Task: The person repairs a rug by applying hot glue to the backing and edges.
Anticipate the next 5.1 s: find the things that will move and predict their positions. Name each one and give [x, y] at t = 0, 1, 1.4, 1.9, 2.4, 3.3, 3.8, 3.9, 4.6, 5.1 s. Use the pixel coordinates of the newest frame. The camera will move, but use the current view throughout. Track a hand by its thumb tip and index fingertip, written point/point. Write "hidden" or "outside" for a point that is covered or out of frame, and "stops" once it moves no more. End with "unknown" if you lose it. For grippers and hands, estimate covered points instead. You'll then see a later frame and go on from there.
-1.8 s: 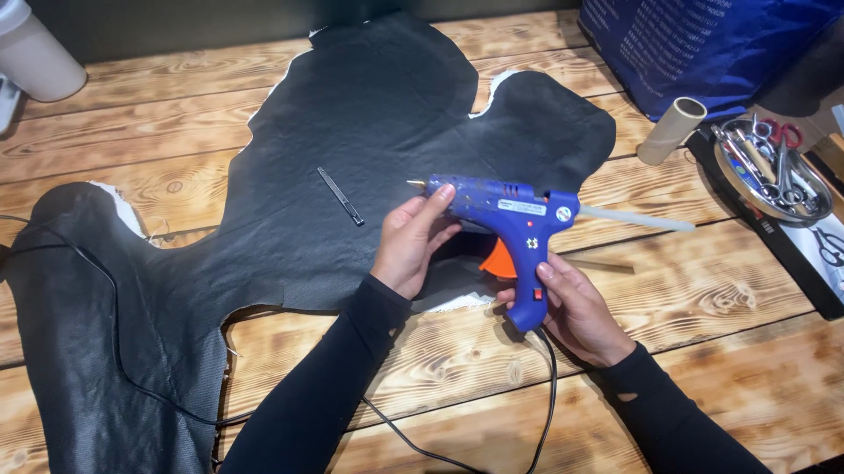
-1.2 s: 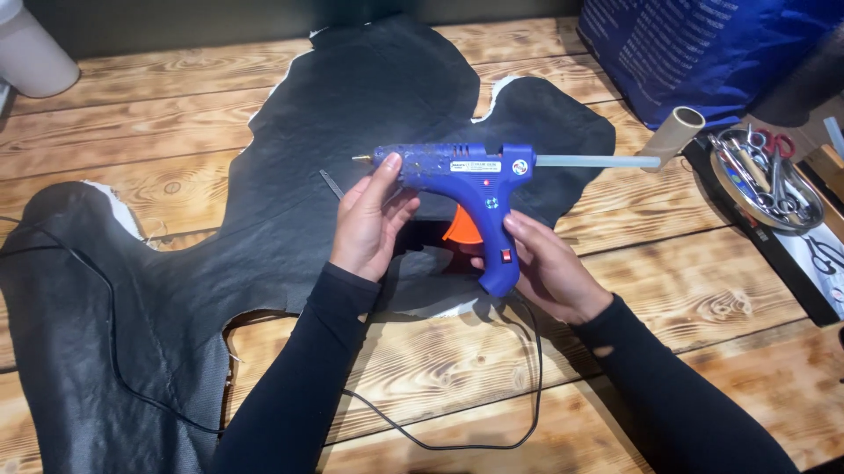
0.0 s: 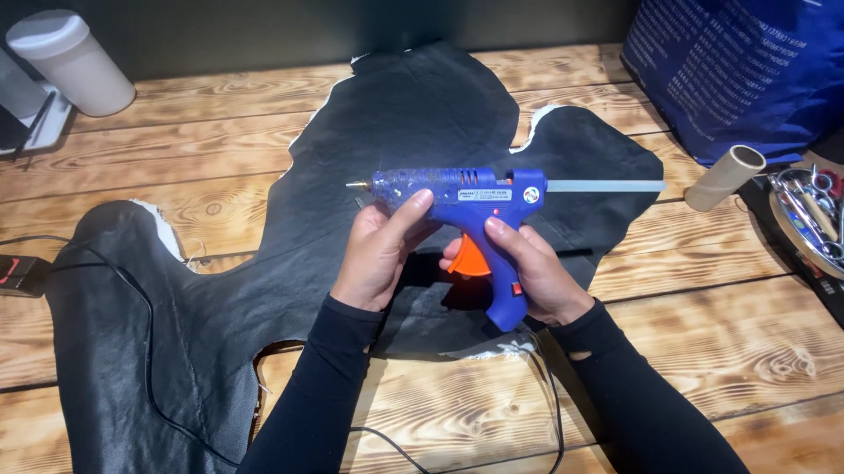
blue hot glue gun: [481, 211] [484, 214] [500, 209] [517, 194] [504, 201] [483, 209] [479, 210] [477, 213] stops
left hand: [420, 194]/[435, 192] [429, 201]/[439, 195] [409, 191]/[411, 167] [390, 181]/[414, 170] [401, 185]/[413, 178] [394, 187]/[399, 182] [392, 188]/[395, 182] [391, 189]/[394, 184] [384, 196]/[387, 196] [385, 192]/[390, 195]
right hand: [491, 217]/[461, 238] [499, 220]/[462, 227] [518, 208]/[486, 230] [541, 199]/[502, 212] [529, 202]/[489, 218] [506, 213]/[466, 227] [499, 215]/[461, 228] [497, 218]/[458, 230] [481, 226]/[446, 239] [490, 220]/[456, 235]

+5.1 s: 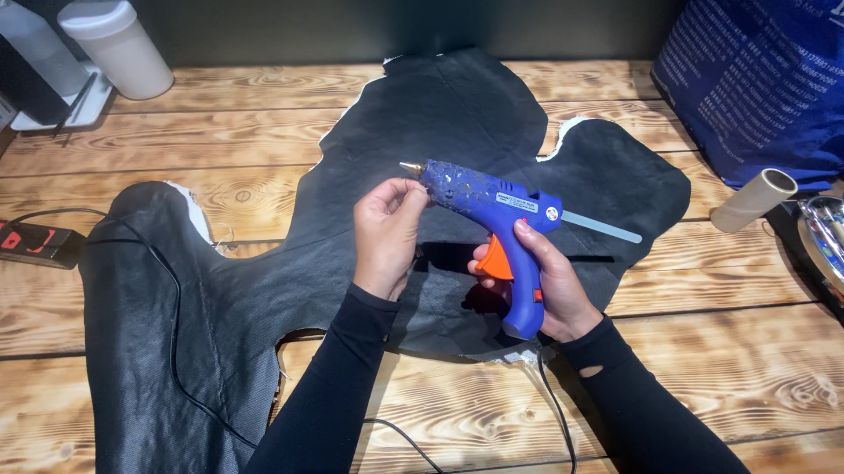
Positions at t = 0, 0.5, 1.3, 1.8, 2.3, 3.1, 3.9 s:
blue hot glue gun: [506, 219] [509, 215] [507, 218] [515, 211] [522, 208] [530, 199] [530, 200]
left hand: [422, 187]/[427, 190] [423, 183]/[432, 185] [421, 186]/[428, 189] [418, 187]/[420, 192] [438, 195]/[429, 179] [442, 203]/[443, 201] [427, 200]/[429, 187]
right hand: [524, 221]/[487, 234] [529, 218]/[493, 234] [524, 221]/[486, 233] [536, 213]/[496, 230] [542, 209]/[505, 224] [552, 203]/[515, 218] [550, 204]/[514, 217]

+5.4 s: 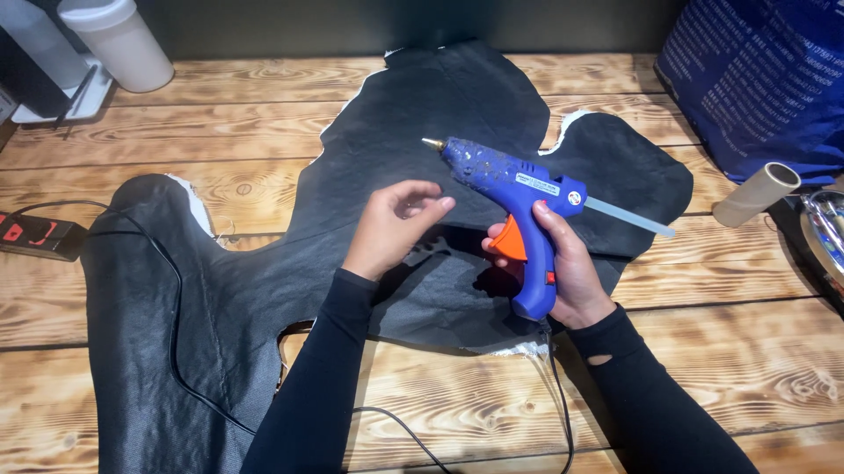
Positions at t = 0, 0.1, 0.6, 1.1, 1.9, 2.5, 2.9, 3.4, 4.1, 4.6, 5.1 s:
blue hot glue gun: [522, 199] [519, 201] [507, 210] [496, 211] [485, 202] [488, 198] [477, 195] [482, 198] [486, 196] stops
left hand: [447, 209]/[437, 203] [453, 201]/[453, 188] [450, 185]/[461, 187] [456, 188]/[464, 181] [442, 178]/[453, 176] [438, 175]/[449, 173] [429, 173]/[442, 172] [436, 173]/[447, 173] [438, 173]/[450, 170] stops
right hand: [545, 202]/[506, 212] [540, 205]/[499, 216] [523, 212]/[488, 211] [548, 211]/[526, 218] [590, 177]/[571, 172] [585, 184]/[577, 174] [585, 182]/[581, 161] [592, 180]/[581, 173] [593, 175]/[586, 165] [580, 175]/[572, 168] [574, 180]/[570, 160]

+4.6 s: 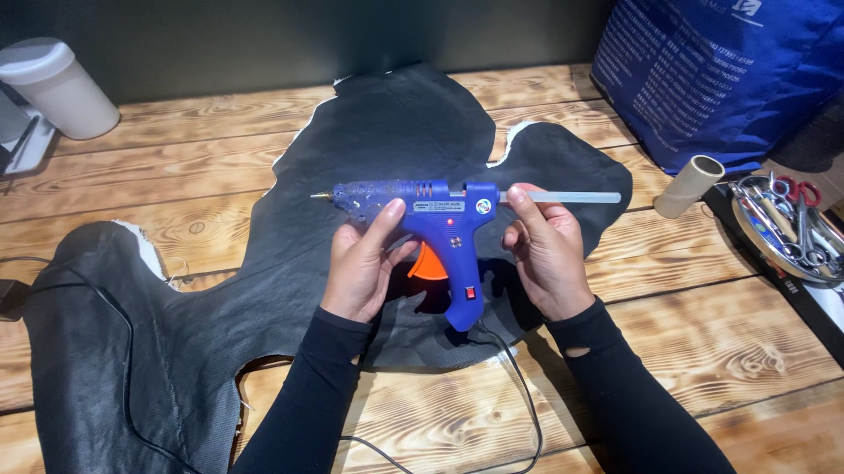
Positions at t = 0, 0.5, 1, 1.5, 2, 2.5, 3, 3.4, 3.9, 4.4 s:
blue hot glue gun: [446, 221] [440, 220] [442, 222] [445, 223] [446, 224] [439, 220] [456, 222] [467, 215] stops
left hand: [395, 204]/[405, 200] [391, 204]/[402, 201] [394, 206]/[402, 200] [398, 209]/[403, 200] [396, 207]/[402, 200] [386, 202]/[399, 196] [402, 203]/[413, 198] [366, 189]/[388, 194] stops
right hand: [520, 192]/[513, 185] [514, 197]/[510, 178] [520, 198]/[513, 176] [517, 195]/[497, 191] [517, 197]/[499, 193] [526, 197]/[512, 185] [507, 201]/[496, 197] [477, 224]/[466, 208] [479, 223]/[470, 209] [478, 222]/[444, 223]

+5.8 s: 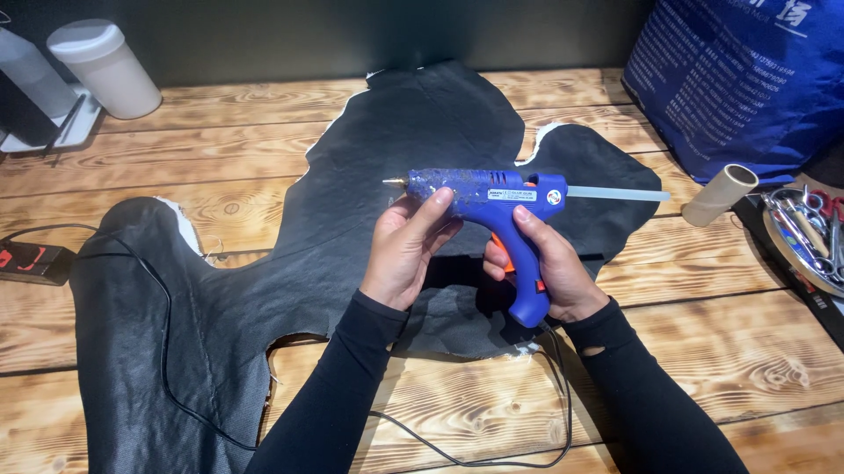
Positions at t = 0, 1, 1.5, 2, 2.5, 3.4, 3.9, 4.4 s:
left hand: [441, 193]/[449, 190] [440, 193]/[448, 190] [440, 193]/[448, 191] [454, 198]/[452, 189] [455, 197]/[452, 187] [474, 205]/[461, 195] [432, 181]/[449, 188] [420, 180]/[440, 189]
right hand: [522, 206]/[493, 234] [520, 208]/[488, 230] [519, 213]/[481, 226] [523, 212]/[489, 230] [522, 213]/[491, 234] [528, 215]/[487, 233] [525, 213]/[485, 226] [517, 214]/[480, 219]

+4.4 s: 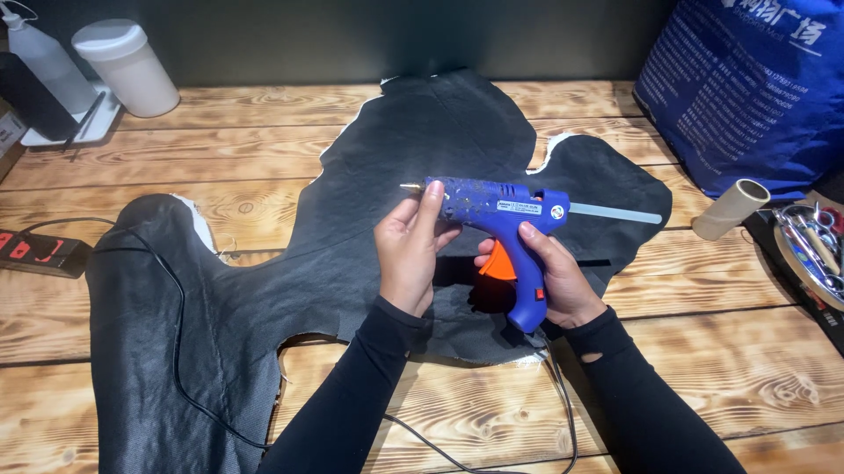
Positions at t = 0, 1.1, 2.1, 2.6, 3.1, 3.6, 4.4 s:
blue hot glue gun: [513, 224] [510, 225] [509, 226] [523, 209] [525, 207] [525, 205] [529, 198]
left hand: [434, 187]/[453, 196] [440, 192]/[447, 192] [441, 192]/[448, 191] [420, 194]/[437, 185] [421, 189]/[436, 214] [445, 198]/[463, 219] [525, 278]/[528, 272]
right hand: [527, 222]/[490, 226] [522, 225]/[487, 228] [522, 224]/[487, 228] [548, 210]/[510, 212] [551, 206]/[511, 209] [551, 206]/[510, 208] [551, 206]/[504, 206]

